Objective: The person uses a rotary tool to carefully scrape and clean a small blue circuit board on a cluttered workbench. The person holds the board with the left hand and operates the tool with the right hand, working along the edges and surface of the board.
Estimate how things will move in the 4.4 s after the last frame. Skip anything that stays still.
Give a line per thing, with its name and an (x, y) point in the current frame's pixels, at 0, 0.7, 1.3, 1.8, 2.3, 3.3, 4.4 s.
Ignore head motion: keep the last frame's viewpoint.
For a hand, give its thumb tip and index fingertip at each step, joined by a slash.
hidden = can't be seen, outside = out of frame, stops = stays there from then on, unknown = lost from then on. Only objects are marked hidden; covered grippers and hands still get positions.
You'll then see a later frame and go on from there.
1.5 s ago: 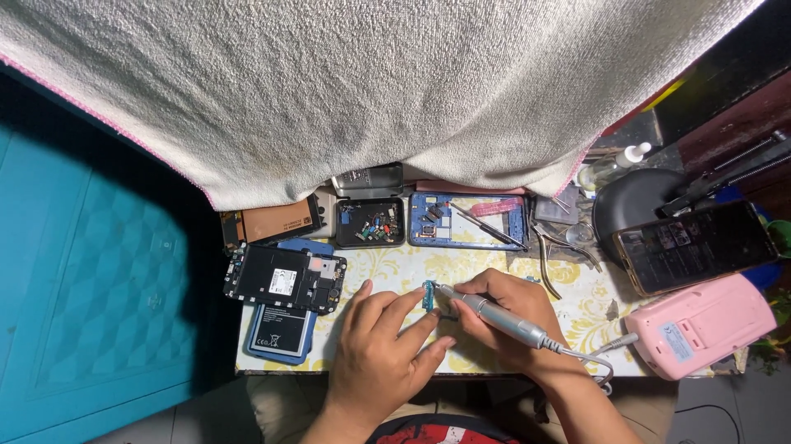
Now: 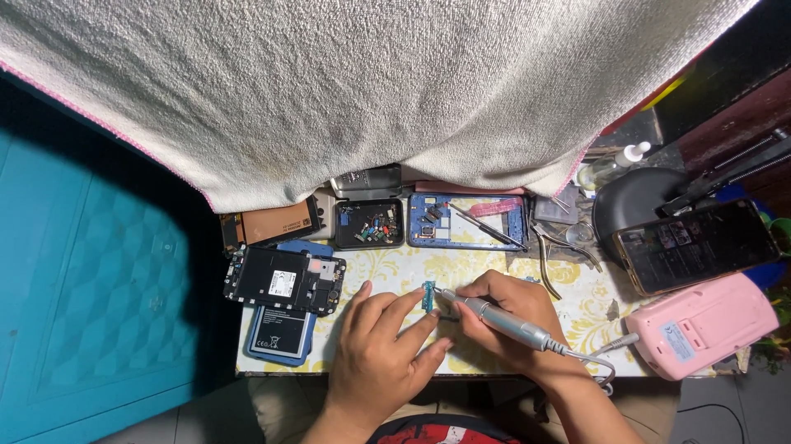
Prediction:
silver rotary tool handpiece: (504, 322) (508, 327) (520, 415) (444, 376) (441, 374) (465, 365) (485, 374)
small pink brush: (493, 208) (493, 208) (493, 208) (493, 208) (493, 208) (493, 262) (511, 300)
left hand: (448, 339)/(435, 318) (443, 342)/(433, 318) (509, 424)/(504, 416) (432, 339)/(451, 333) (427, 344)/(442, 332) (469, 349)/(471, 300) (480, 353)/(501, 385)
right hand: (458, 309)/(466, 301) (456, 316)/(463, 311) (494, 402)/(503, 374) unknown

